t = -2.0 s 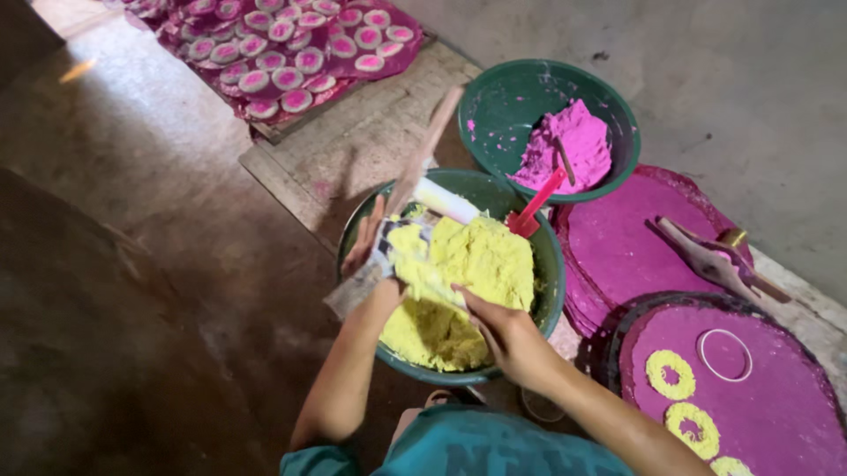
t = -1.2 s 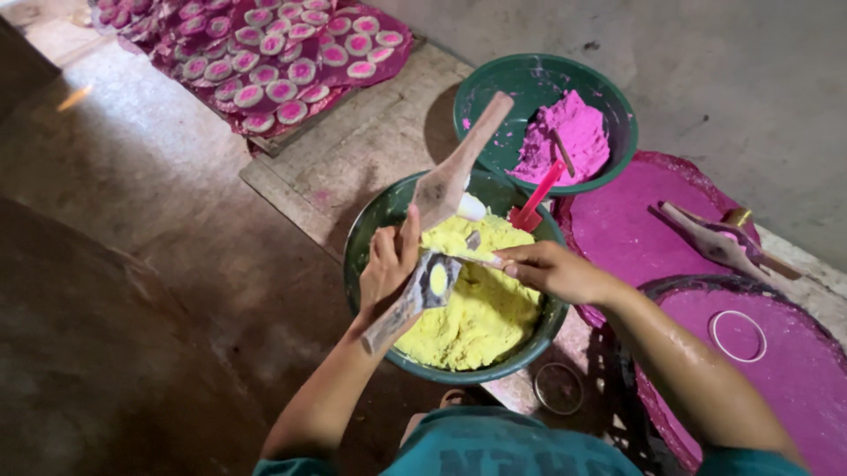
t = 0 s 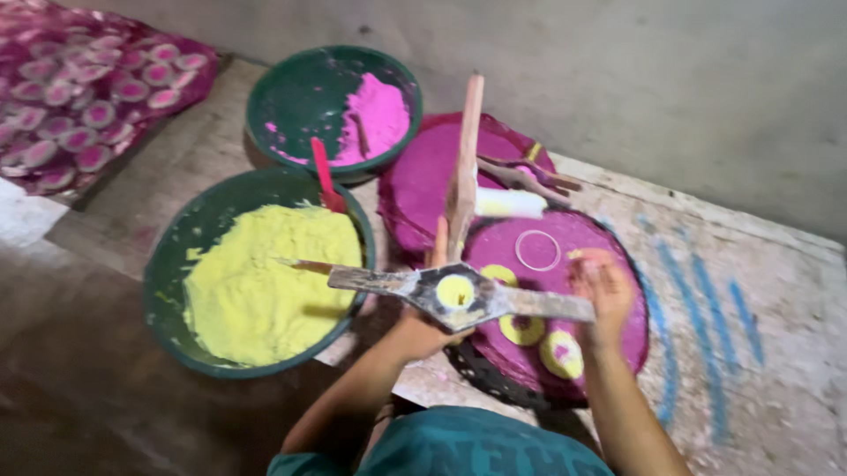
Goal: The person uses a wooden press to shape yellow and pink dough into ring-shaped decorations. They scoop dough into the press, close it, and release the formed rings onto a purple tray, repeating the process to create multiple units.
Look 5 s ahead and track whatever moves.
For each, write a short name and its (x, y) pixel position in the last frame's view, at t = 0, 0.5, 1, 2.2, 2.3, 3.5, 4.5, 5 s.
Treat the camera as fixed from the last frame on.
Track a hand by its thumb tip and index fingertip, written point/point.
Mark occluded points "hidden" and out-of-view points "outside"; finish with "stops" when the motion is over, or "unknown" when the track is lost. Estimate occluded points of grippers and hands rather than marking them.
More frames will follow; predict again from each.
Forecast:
wooden press base with brass barrel: (455, 295) (520, 298) (517, 307) (614, 293) (626, 293) (457, 227) (112, 373) (267, 291)
wooden press handle with white plunger: (463, 196) (534, 205) (720, 307) (675, 321) (692, 321) (492, 198) (89, 326) (288, 247)
black round tray with purple liner: (549, 304) (549, 304) (549, 304) (549, 304) (550, 299) (566, 297) stops
left hand: (477, 327)/(470, 279) (543, 320)/(497, 239) (523, 353)/(560, 330) (519, 225)/(518, 200) (504, 216)/(498, 199) (459, 240)/(429, 205) (156, 345)/(49, 386) (274, 294)/(230, 285)
right hand: (583, 263)/(577, 259) (653, 318)/(663, 270) (737, 343)/(760, 279) (639, 374)/(599, 336) (651, 373)/(606, 334) (531, 318)/(525, 310) (288, 230)/(272, 222) (309, 243)/(300, 216)

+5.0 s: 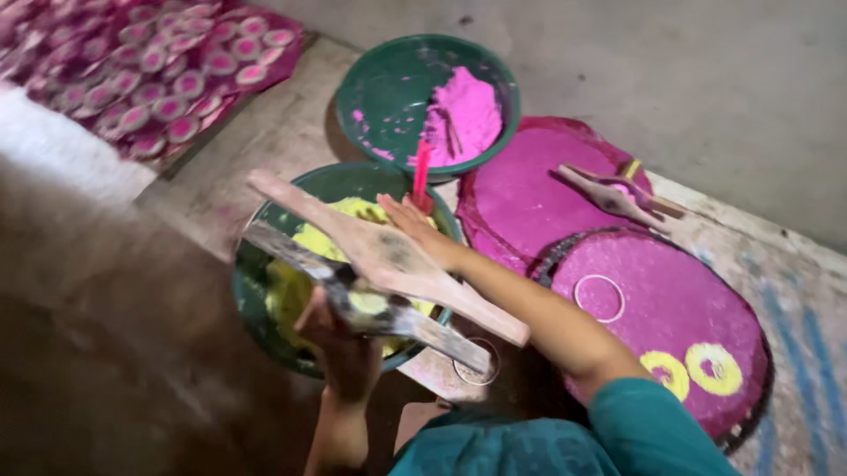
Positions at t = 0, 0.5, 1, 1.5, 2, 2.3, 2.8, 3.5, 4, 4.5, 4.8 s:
wooden press base with brass barrel: (367, 304) (678, 275) (816, 348) (644, 339) (624, 285) (620, 291) (602, 272) (771, 312) (773, 300) (651, 259) (619, 241)
wooden press handle with white plunger: (390, 258) (755, 305) outside (693, 334) (660, 279) (650, 283) (630, 269) (835, 330) (831, 320) (682, 248) (645, 232)
thin white guide ring: (598, 299) (598, 299) (605, 288) (614, 271) (614, 271) (614, 271) (614, 271) (615, 273) (627, 240) (617, 245) (611, 248)
left hand: (374, 310)/(329, 293) (589, 283)/(597, 239) (592, 308)/(598, 303) (611, 229)/(665, 218) (575, 184)/(592, 194) (569, 201)/(582, 208) (558, 177)/(572, 190) (591, 316)/(615, 254) (610, 273)/(622, 213) (592, 155)/(627, 170) (563, 151)/(583, 170)
right hand: (391, 236)/(382, 204) (709, 390)/(684, 335) (836, 460)/(789, 383) (716, 380)/(653, 393) (691, 312)/(670, 355) (677, 309)/(672, 347) (647, 296)/(640, 327) outside/(759, 357) outside/(754, 339) (707, 276)/(680, 317) (670, 250)/(662, 288)

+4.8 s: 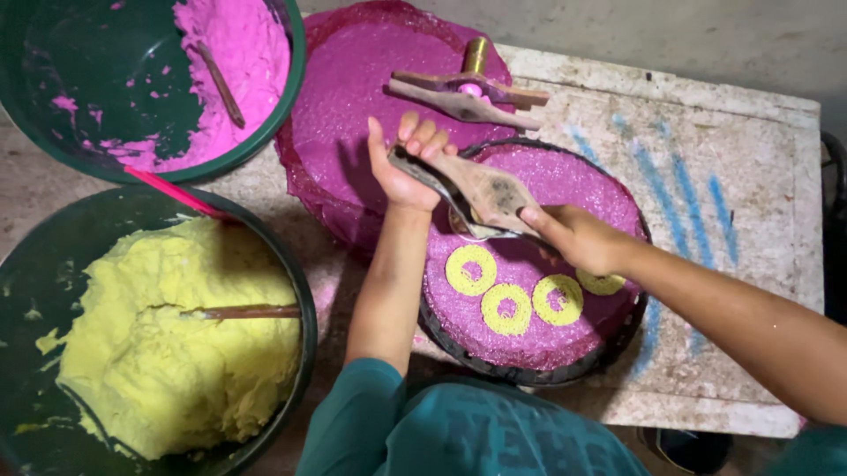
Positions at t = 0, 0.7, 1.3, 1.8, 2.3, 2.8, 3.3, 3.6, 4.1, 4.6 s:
wooden press base with brass barrel: (474, 216) (471, 208) (647, 195) (702, 270) outside outside outside outside outside outside
wooden press handle with white plunger: (498, 196) (493, 192) (687, 201) (736, 286) outside outside outside outside outside outside
wooden spatula with yellow dough: (245, 312) (245, 312) (245, 312) (245, 312) (245, 312) (245, 312) (245, 312) (155, 272) (74, 353) (22, 397)
thin white guide ring: (468, 219) (468, 219) (488, 211) (520, 220) (490, 208) stops
left hand: (370, 120)/(404, 140) (384, 118)/(403, 137) (516, 236)/(482, 174) (549, 262)/(543, 183) outside outside outside/(1, 474) outside outside outside
right hand: (529, 211)/(535, 244) (519, 209)/(522, 228) (709, 241)/(654, 267) (719, 347)/(655, 312) outside/(572, 475) outside outside (136, 308)/(147, 290) (70, 382)/(42, 376) outside

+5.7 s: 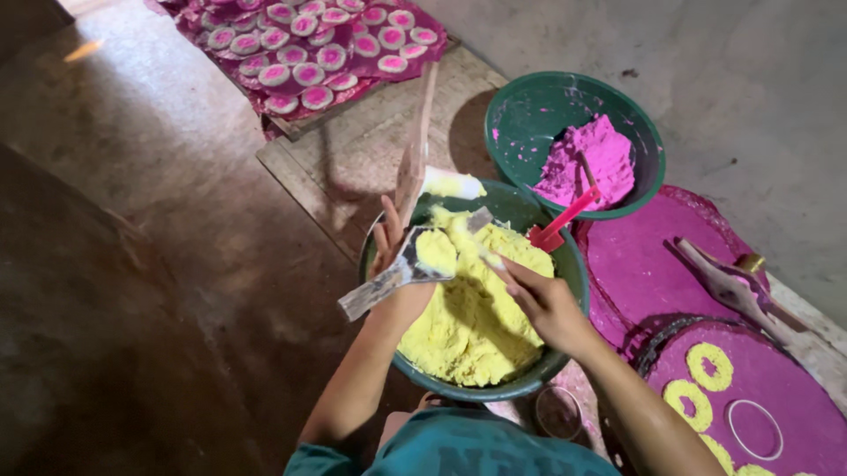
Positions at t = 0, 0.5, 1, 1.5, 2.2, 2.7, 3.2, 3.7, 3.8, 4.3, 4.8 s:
wooden press base with brass barrel: (426, 255) (450, 271) (425, 285) (405, 254) (415, 239) (543, 358) outside outside outside outside outside
wooden press handle with white plunger: (414, 175) (486, 216) (462, 236) (434, 196) (419, 176) (663, 325) outside outside outside outside outside
wooden spatula with yellow dough: (494, 263) (497, 280) (498, 292) (497, 282) (466, 289) (451, 304) stops
thin white guide ring: (754, 430) (754, 430) (754, 430) (754, 430) (754, 430) (754, 430) (754, 430) (754, 430) (754, 430) (785, 455) outside
left hand: (442, 268)/(422, 225) (451, 274)/(432, 219) (441, 294)/(441, 246) (433, 264)/(422, 225) (430, 251)/(394, 197) (550, 400)/(575, 386) outside outside outside (772, 473)/(798, 445) outside
right hand: (506, 294)/(501, 266) (517, 288)/(508, 284) (564, 318)/(549, 296) (548, 309)/(530, 288) (488, 310)/(479, 286) (721, 350)/(697, 269) outside outside outside outside outside

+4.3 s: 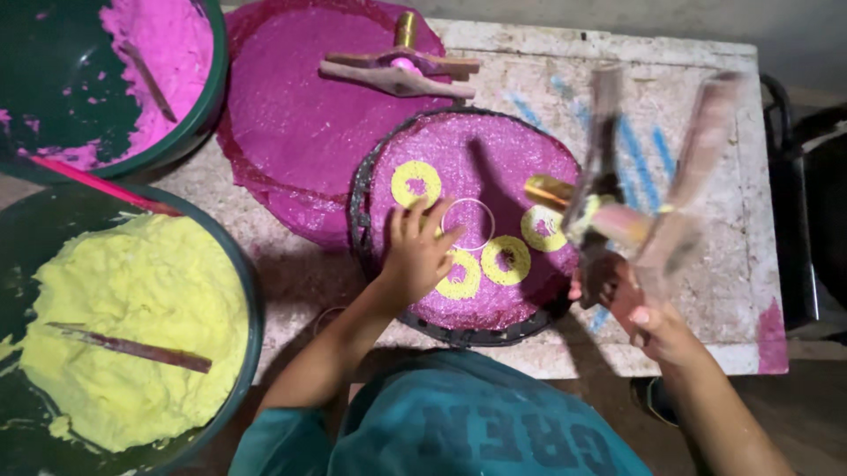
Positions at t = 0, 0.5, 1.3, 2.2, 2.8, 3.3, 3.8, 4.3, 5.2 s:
wooden press base with brass barrel: (589, 209) (500, 273) (460, 220) (464, 225) (630, 230) (676, 256) (566, 237) (517, 192) (533, 194)
wooden press handle with white plunger: (666, 241) (550, 257) (489, 200) (494, 205) (694, 242) (742, 279) (610, 230) (539, 175) (554, 181)
thin white guide ring: (467, 225) (461, 221) (461, 221) (468, 223) (472, 223) (512, 185) (522, 196) hidden hidden
left hand: (458, 258)/(461, 218) (427, 197)/(465, 172) (372, 132)/(394, 131) (399, 130)/(413, 129) (485, 253)/(465, 189) (518, 206)/(510, 144) (516, 141)/(558, 125) (437, 106)/(458, 116) (464, 118)/(481, 121)
right hand: (643, 319)/(600, 252) (588, 288)/(553, 308) (525, 221)/(519, 260) (526, 228)/(528, 271) (720, 294)/(630, 262) (751, 337)/(650, 294) (642, 269)/(593, 288) (570, 189)/(579, 241) (585, 192)/(597, 240)

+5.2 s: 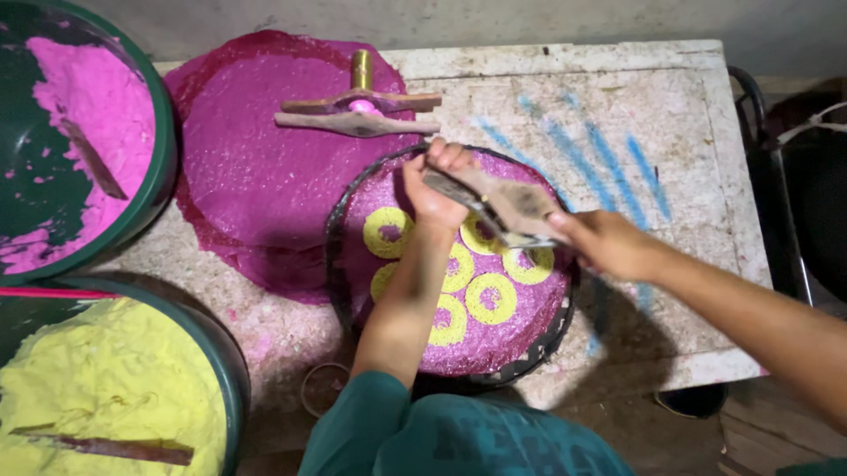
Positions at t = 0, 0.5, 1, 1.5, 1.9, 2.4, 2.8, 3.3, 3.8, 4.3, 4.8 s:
wooden press base with brass barrel: (500, 222) (618, 207) (652, 226) (545, 205) (443, 207) (431, 209) (415, 207) (520, 154) (625, 185) (587, 180) (566, 209)
wooden press handle with white plunger: (520, 206) (664, 211) (696, 232) (581, 201) (459, 184) (446, 189) (427, 189) (547, 144) (649, 187) (568, 182) (549, 217)
thin white guide ring: hidden (487, 226) (449, 183) (437, 206) hidden hidden hidden (427, 199) (413, 207) (286, 357) hidden
wooden press with pink dough: (359, 115) (359, 115) (359, 115) (359, 115) (359, 115) (359, 115) (359, 115) (359, 115) (359, 115) (359, 115) (330, 139)
left hand: (418, 151)/(435, 153) (485, 258)/(478, 182) (459, 218)/(435, 148) (450, 231)/(430, 185) (343, 132)/(363, 146) (351, 148)/(365, 165) (331, 142)/(343, 160) (437, 179)/(413, 142) (436, 234)/(385, 174) (314, 354)/(239, 338) (318, 375)/(266, 355)
right hand: (554, 215)/(574, 260) (698, 251)/(633, 264) (718, 275)/(638, 270) (613, 234)/(573, 269) (490, 190)/(500, 222) (477, 199)/(503, 215) (454, 202)/(470, 207) (578, 165)/(580, 187) (646, 227)/(609, 239) (579, 209)/(613, 202) (370, 160)/(368, 117)

